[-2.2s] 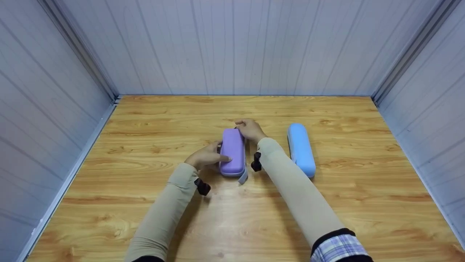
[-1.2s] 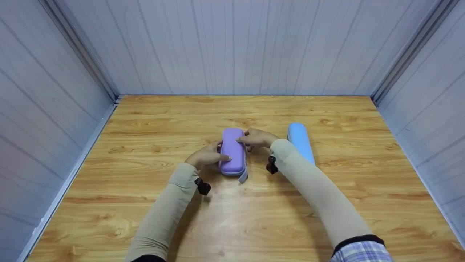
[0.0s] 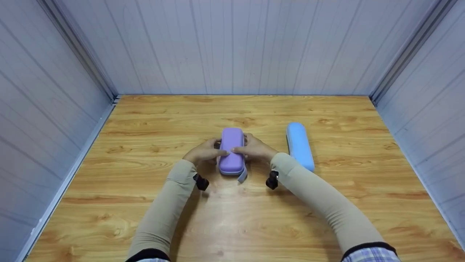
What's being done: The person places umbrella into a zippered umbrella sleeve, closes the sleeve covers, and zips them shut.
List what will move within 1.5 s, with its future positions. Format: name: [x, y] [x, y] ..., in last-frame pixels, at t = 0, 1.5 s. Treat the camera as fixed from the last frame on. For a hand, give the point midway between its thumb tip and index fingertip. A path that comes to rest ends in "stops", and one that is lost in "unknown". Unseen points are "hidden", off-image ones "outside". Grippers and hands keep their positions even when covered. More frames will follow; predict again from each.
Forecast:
left hand: [224, 144] [236, 125]

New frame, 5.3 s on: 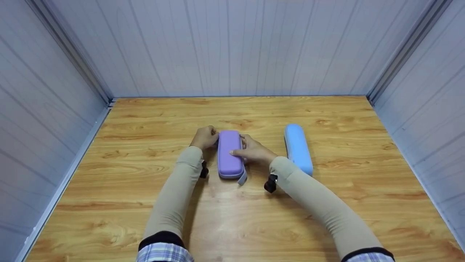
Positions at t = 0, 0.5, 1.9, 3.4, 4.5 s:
left hand: [215, 134] [217, 134] [214, 140] [215, 142] [214, 146]

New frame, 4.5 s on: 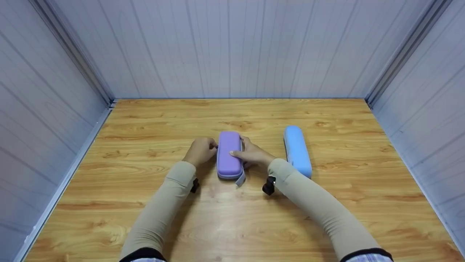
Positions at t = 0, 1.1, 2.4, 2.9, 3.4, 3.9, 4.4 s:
left hand: [214, 147] [213, 155] [213, 165] [213, 168] [212, 171] [211, 174] [212, 177]

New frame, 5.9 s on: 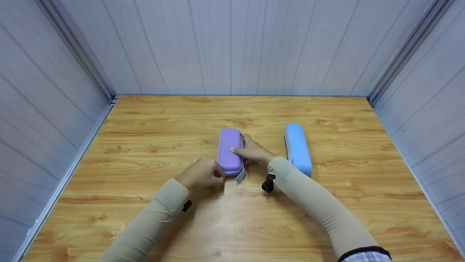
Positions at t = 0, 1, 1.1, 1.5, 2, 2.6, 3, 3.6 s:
left hand: [220, 179] [225, 179] [225, 176] [221, 160] [220, 141] stops
right hand: [234, 139] [233, 139] [233, 139] [234, 139] [233, 139] [234, 139] [234, 139] [230, 153]

